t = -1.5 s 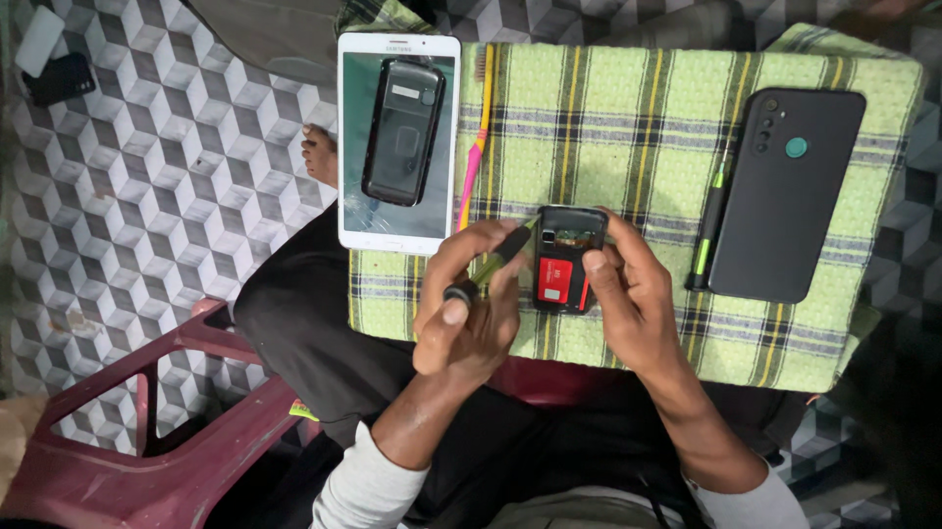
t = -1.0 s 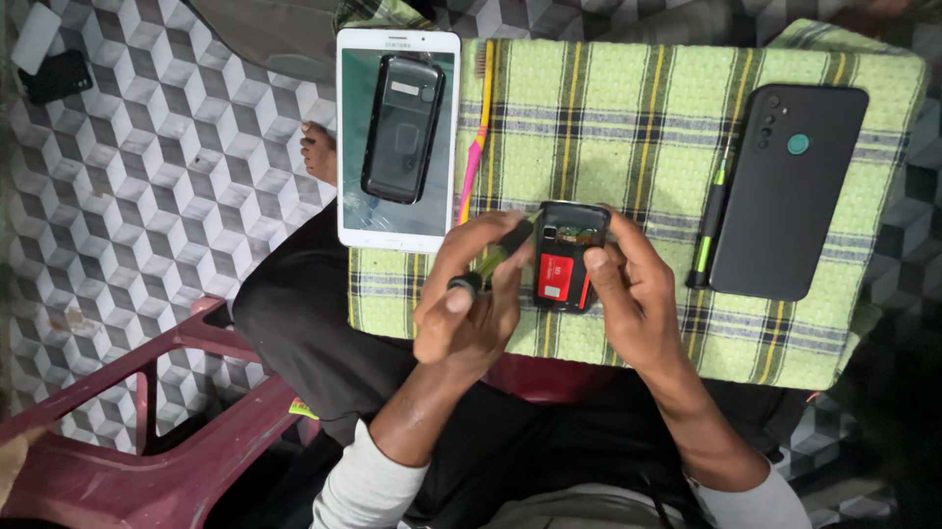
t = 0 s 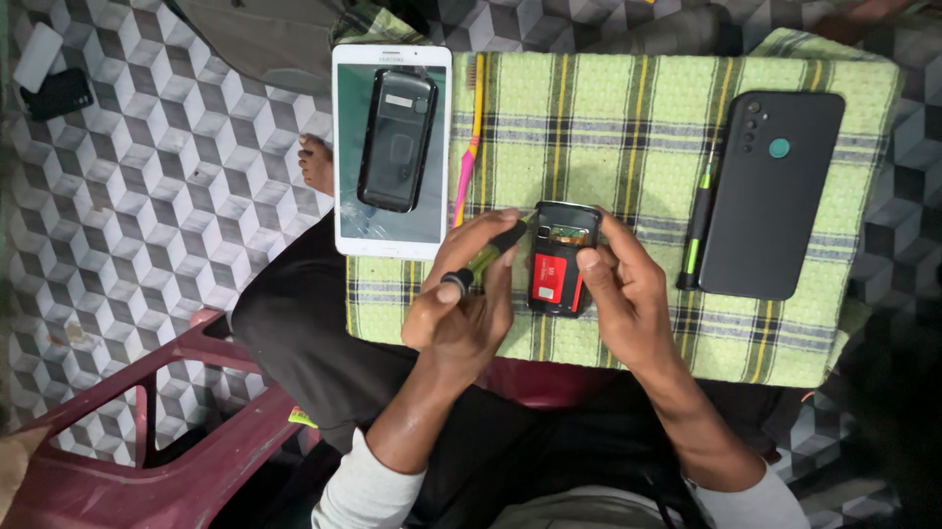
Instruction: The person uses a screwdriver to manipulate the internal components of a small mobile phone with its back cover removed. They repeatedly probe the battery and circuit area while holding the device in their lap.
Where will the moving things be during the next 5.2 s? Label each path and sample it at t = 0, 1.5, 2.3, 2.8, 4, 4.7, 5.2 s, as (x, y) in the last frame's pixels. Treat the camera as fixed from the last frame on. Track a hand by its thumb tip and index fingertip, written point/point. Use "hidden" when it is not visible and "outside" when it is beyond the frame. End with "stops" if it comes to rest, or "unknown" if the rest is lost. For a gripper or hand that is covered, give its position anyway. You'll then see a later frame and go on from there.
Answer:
green and black precision screwdriver: (490, 254) (401, 239) (401, 237) (511, 301) (525, 296) (505, 292) (531, 297)
left hand: (511, 244)/(451, 275) (435, 241)/(338, 244) (437, 238)/(341, 244) (549, 298)/(529, 261) (557, 299)/(524, 263) (540, 286)/(529, 251) (512, 328)/(544, 259)
right hand: (584, 254)/(579, 210) (594, 256)/(570, 226) (579, 265)/(574, 226) (565, 277)/(582, 222) stops

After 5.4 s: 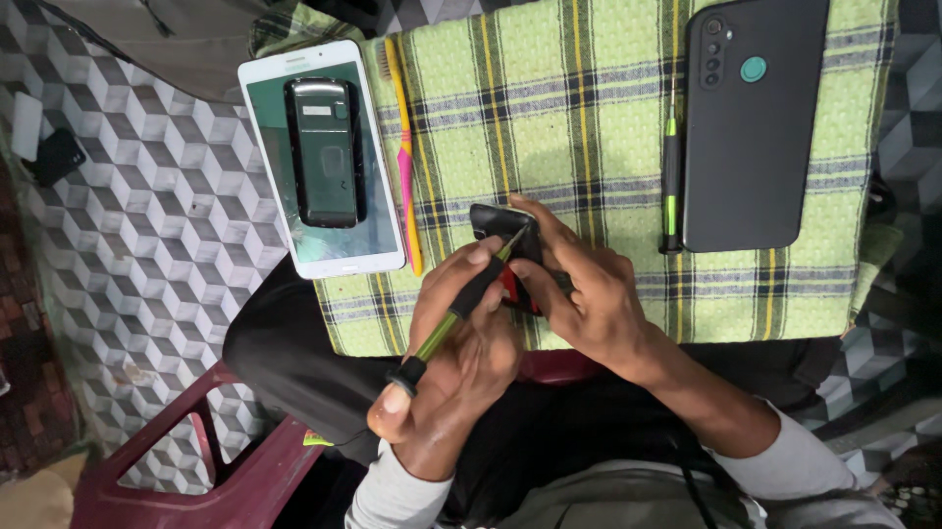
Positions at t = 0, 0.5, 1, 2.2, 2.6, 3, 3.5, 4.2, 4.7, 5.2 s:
small black phone with red battery label: (509, 260) (508, 254) (508, 255) (515, 234) (523, 239) (521, 235) (524, 240) (522, 239) (516, 238) (506, 224)
green and black precision screwdriver: (459, 309) (448, 297) (456, 308) (472, 177) (484, 174) (488, 157) (497, 167) (493, 166) (452, 156) (317, 210)
left hand: (438, 350)/(479, 258) (486, 291)/(456, 253) (497, 291)/(477, 254) (511, 182)/(450, 182) (511, 176)/(462, 165) (512, 176)/(474, 146) (516, 174)/(493, 150) (516, 169)/(481, 154) (481, 170)/(403, 136) (362, 209)/(239, 216)
right hand: (520, 263)/(526, 198) (518, 259)/(530, 192) (517, 262)/(527, 202) (504, 292)/(549, 206) (513, 293)/(549, 202) (513, 287)/(550, 202) (513, 288)/(550, 201) (511, 286)/(547, 205) (511, 286)/(549, 207) (542, 266)/(549, 217)

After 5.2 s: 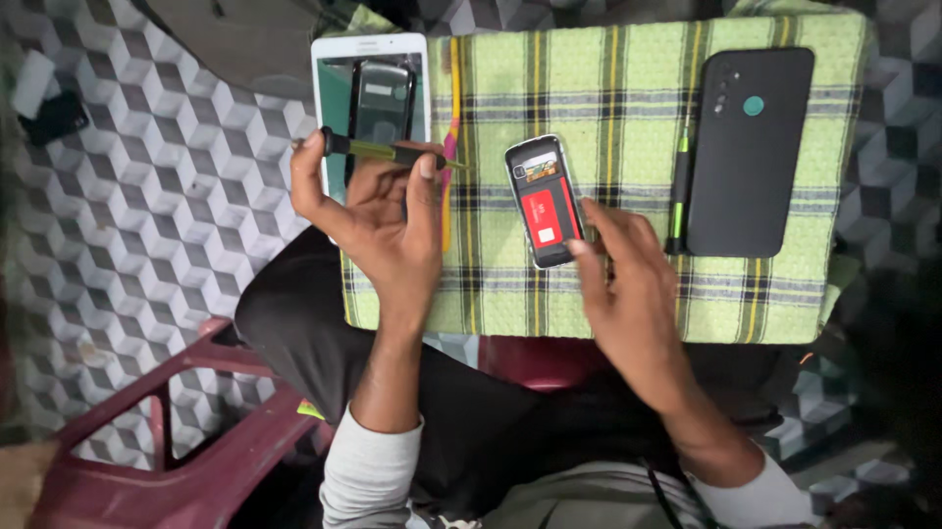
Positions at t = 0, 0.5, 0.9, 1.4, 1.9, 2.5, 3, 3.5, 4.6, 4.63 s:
small black phone with red battery label: (545, 201) (538, 205) (543, 205) (543, 205) (543, 205) (542, 211) (554, 214) (554, 213) (580, 217) (578, 220)
green and black precision screwdriver: (389, 153) (375, 167) (387, 161) (399, 154) (385, 158) (380, 159) (370, 160) (368, 161) (252, 176) (254, 176)
left hand: (426, 161)/(320, 144) (416, 175)/(311, 160) (424, 171)/(319, 158) (434, 160)/(333, 152) (425, 163)/(322, 158) (422, 168)/(310, 162) (414, 167)/(296, 165) (413, 166)/(295, 161) (283, 164)/(170, 204) (285, 163)/(171, 204)
right hand: (574, 244)/(586, 199) (598, 276)/(544, 235) (620, 251)/(596, 193) (611, 265)/(590, 208) (557, 273)/(564, 193) (539, 289)/(513, 231) (552, 293)/(524, 237) (552, 293)/(524, 235) (549, 240)/(577, 201) (549, 241)/(574, 202)

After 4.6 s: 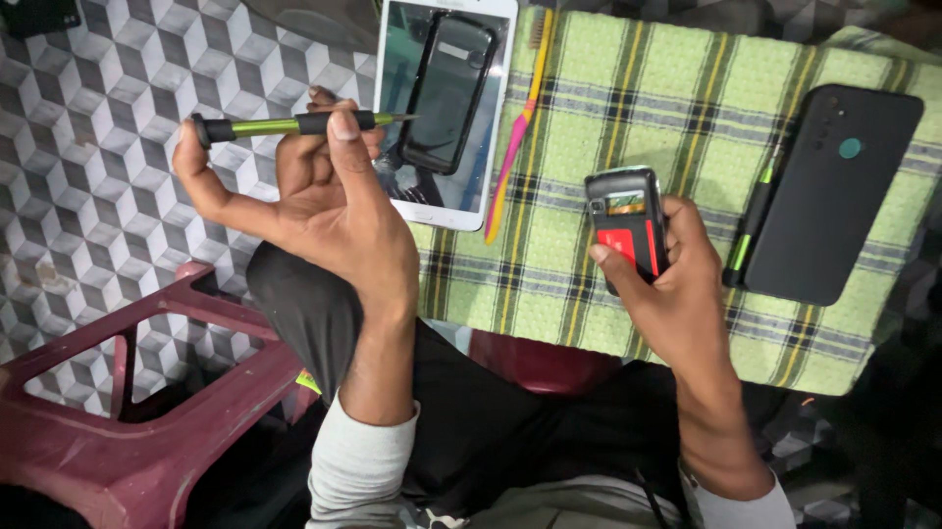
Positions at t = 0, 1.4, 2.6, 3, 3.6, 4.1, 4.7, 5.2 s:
small black phone with red battery label: (626, 231) (633, 290) (639, 286) (639, 285) (617, 252) (611, 222) (608, 199) (600, 199)
green and black precision screwdriver: (300, 125) (312, 119) (311, 117) (312, 115) (314, 117) (293, 116) (335, 115) (356, 119)
left hand: (341, 116)/(192, 141) (349, 116)/(202, 145) (349, 106)/(201, 139) (352, 109)/(209, 144) (352, 108)/(208, 144) (331, 108)/(182, 139) (369, 122)/(246, 83) (395, 132)/(283, 94)
right hand: (595, 248)/(627, 212) (606, 316)/(619, 257) (606, 303)/(623, 246) (606, 304)/(623, 248) (638, 251)/(620, 214) (616, 233)/(613, 197) (609, 217)/(662, 154) (608, 216)/(651, 155)

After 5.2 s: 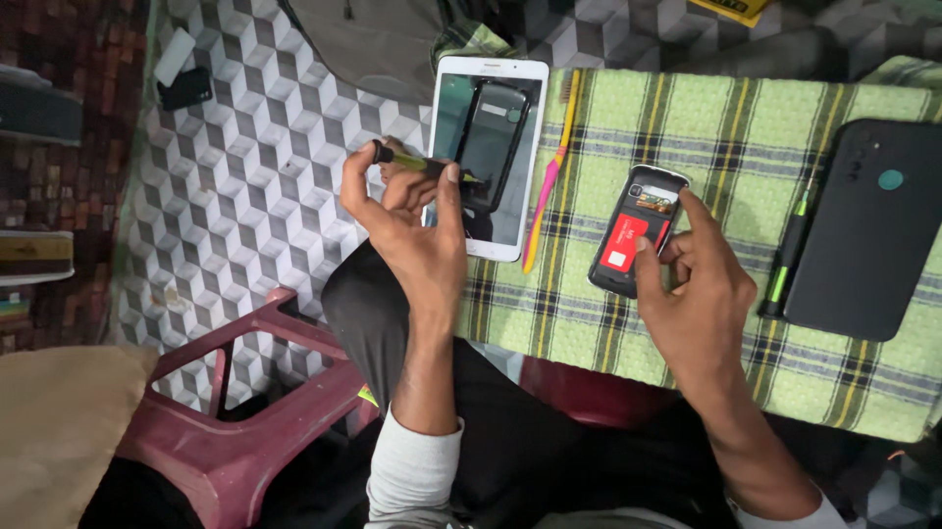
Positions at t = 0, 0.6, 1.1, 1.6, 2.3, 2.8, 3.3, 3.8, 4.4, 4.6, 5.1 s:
green and black precision screwdriver: (421, 165) (430, 167) (422, 166) (406, 174) (401, 172) (392, 170) stops
left hand: (453, 175)/(367, 147) (458, 176)/(378, 149) (447, 173)/(358, 151) (416, 168)/(339, 157) (412, 169)/(335, 158) (403, 166)/(330, 156) stops
right hand: (647, 248)/(687, 191) (642, 246)/(684, 197) (644, 246)/(686, 196) (643, 246)/(684, 197) (557, 229)/(562, 195) (477, 199)/(475, 169) (478, 191)/(478, 173) (482, 186)/(484, 175) (479, 189)/(477, 173) (482, 185)/(481, 175) (496, 175)/(489, 157)

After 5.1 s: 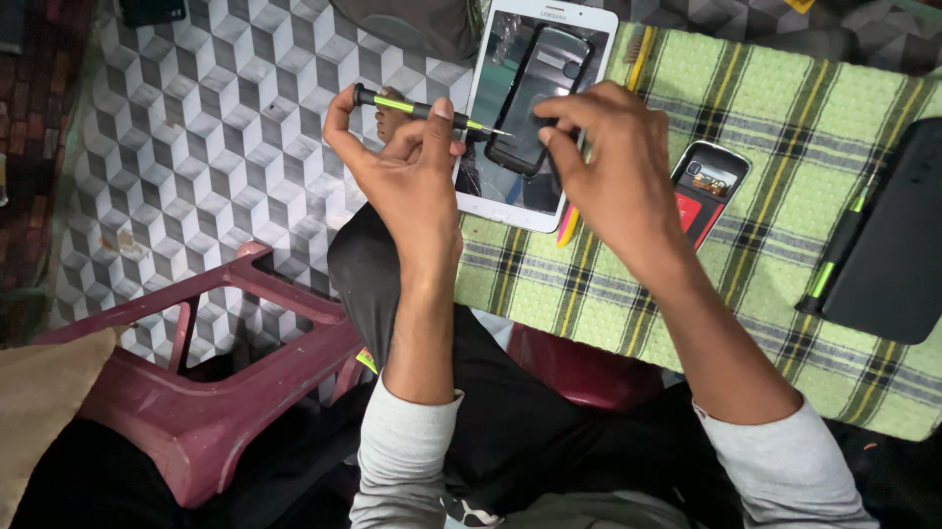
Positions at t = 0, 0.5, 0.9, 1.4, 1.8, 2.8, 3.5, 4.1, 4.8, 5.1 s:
green and black precision screwdriver: (430, 113) (476, 140) (550, 231) (564, 239) (570, 236) (570, 236) (572, 235) (606, 254) (666, 266) (663, 265)
left hand: (445, 107)/(362, 87) (498, 144)/(414, 109) (569, 233)/(489, 198) (586, 242)/(508, 212) (589, 240)/(515, 206) (588, 239)/(515, 207) (589, 240)/(518, 208) (621, 268)/(585, 244) (655, 281)/(675, 264) (667, 267)/(678, 263)
right hand: (545, 132)/(540, 111) (693, 249)/(718, 215) (662, 290)/(701, 231) (678, 284)/(711, 228) stops

